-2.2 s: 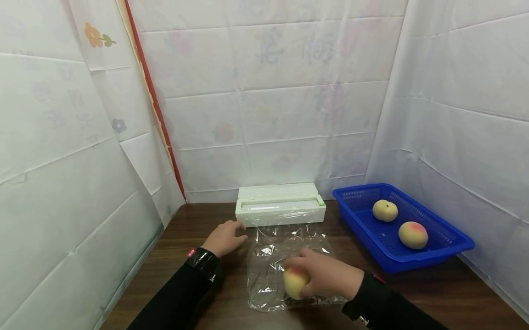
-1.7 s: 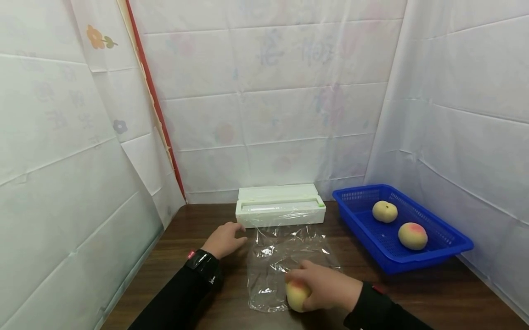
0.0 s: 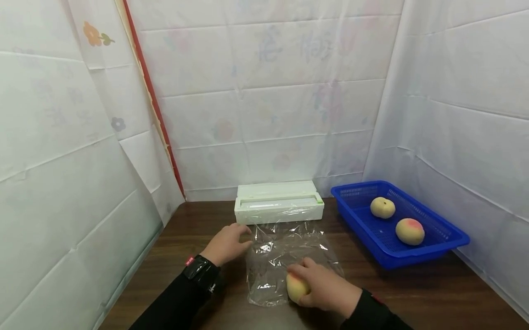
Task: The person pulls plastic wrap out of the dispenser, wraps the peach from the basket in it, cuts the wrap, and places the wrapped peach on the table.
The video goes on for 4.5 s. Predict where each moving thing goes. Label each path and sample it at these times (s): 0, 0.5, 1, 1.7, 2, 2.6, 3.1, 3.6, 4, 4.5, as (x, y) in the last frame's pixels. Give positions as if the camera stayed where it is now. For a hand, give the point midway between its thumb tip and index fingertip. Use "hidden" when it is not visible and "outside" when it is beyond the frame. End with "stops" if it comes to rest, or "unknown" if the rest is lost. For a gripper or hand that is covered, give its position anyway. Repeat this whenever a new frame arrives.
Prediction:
left hand: (244, 241) (253, 275) outside (245, 318) (242, 312) (246, 308) (245, 306) (244, 302) (243, 296) (244, 289)
right hand: (286, 288) (317, 280) (334, 315) (337, 313) (340, 310) (337, 307) (337, 302) (334, 305) (337, 292) (337, 287)

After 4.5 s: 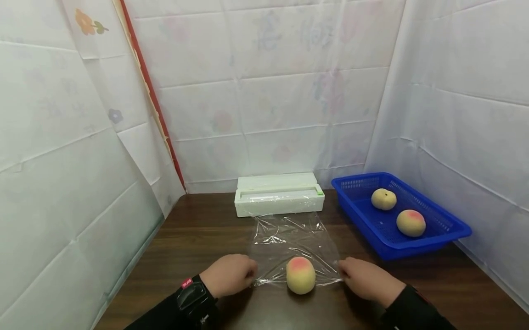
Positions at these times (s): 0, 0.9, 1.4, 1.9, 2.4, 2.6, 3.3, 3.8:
yellow-pink peach: (301, 275) (299, 276) (298, 278) (290, 252) (296, 263) stops
left hand: (243, 280) (285, 271) (290, 277) (288, 254) (289, 267) (275, 281) (257, 285) (258, 268)
right hand: (336, 279) (297, 272) (296, 273) (306, 277) (307, 283) (310, 289) (316, 283) (315, 272)

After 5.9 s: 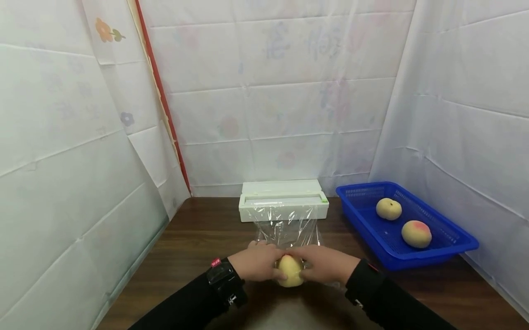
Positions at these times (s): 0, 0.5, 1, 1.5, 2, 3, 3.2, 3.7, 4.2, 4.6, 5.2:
yellow-pink peach: (290, 270) (291, 262) (293, 260) (290, 253) (290, 246) (289, 240) (289, 237) (290, 231) (290, 228) (287, 225) (287, 219)
clear plastic wrap sheet: (290, 240) (292, 235) (292, 234) (289, 235) (291, 228) (289, 227) (289, 225) (291, 225) (291, 224) (289, 222) (289, 217)
left hand: (282, 270) (284, 260) (281, 261) (282, 248) (281, 238) (278, 237) (277, 234) (283, 231) (285, 229) (279, 226) (279, 216)
right hand: (284, 267) (286, 259) (285, 248) (292, 237) (285, 247) (287, 241) (285, 237) (287, 231) (286, 224) (282, 223) (281, 217)

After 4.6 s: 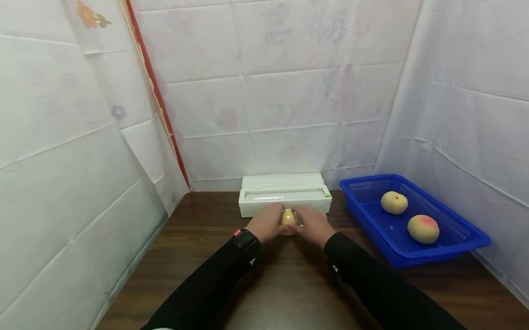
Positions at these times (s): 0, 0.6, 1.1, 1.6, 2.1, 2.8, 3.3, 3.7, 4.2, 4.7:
clear plastic wrap sheet: (291, 218) (290, 213) (299, 218) (307, 223) stops
left hand: (281, 223) (280, 213) (282, 209) (310, 195) (321, 196) (322, 197) (321, 196) stops
right hand: (283, 220) (282, 213) (297, 199) (315, 198) (316, 199) (320, 201) (316, 199) stops

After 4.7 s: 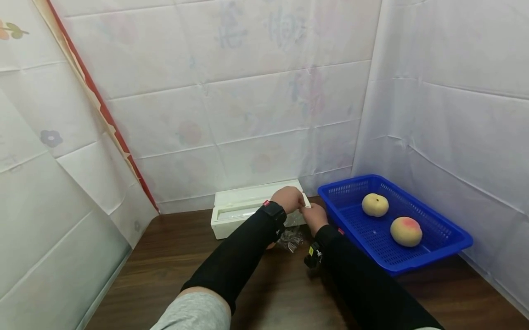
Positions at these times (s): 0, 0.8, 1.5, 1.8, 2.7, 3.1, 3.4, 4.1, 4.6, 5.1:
small green slide cutter: hidden hidden (293, 209) (293, 209) (289, 210) (286, 210) (281, 212) (278, 212) (274, 214) (268, 214)
left hand: (296, 206) (292, 208) (287, 209) (286, 209) (283, 210) (280, 210) (275, 211) (271, 213) (268, 214) (261, 214)

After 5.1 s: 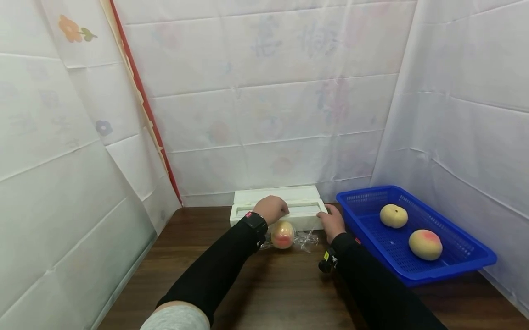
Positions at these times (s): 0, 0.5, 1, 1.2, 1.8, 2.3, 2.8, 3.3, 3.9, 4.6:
small green slide cutter: (288, 214) (283, 213) (278, 214) (276, 214) (271, 215) (266, 215) (259, 216) (253, 217) (243, 217) (237, 217)
left hand: (280, 213) (275, 215) (270, 215) (268, 216) (263, 216) (257, 217) (252, 218) (245, 219) (235, 220) (230, 220)

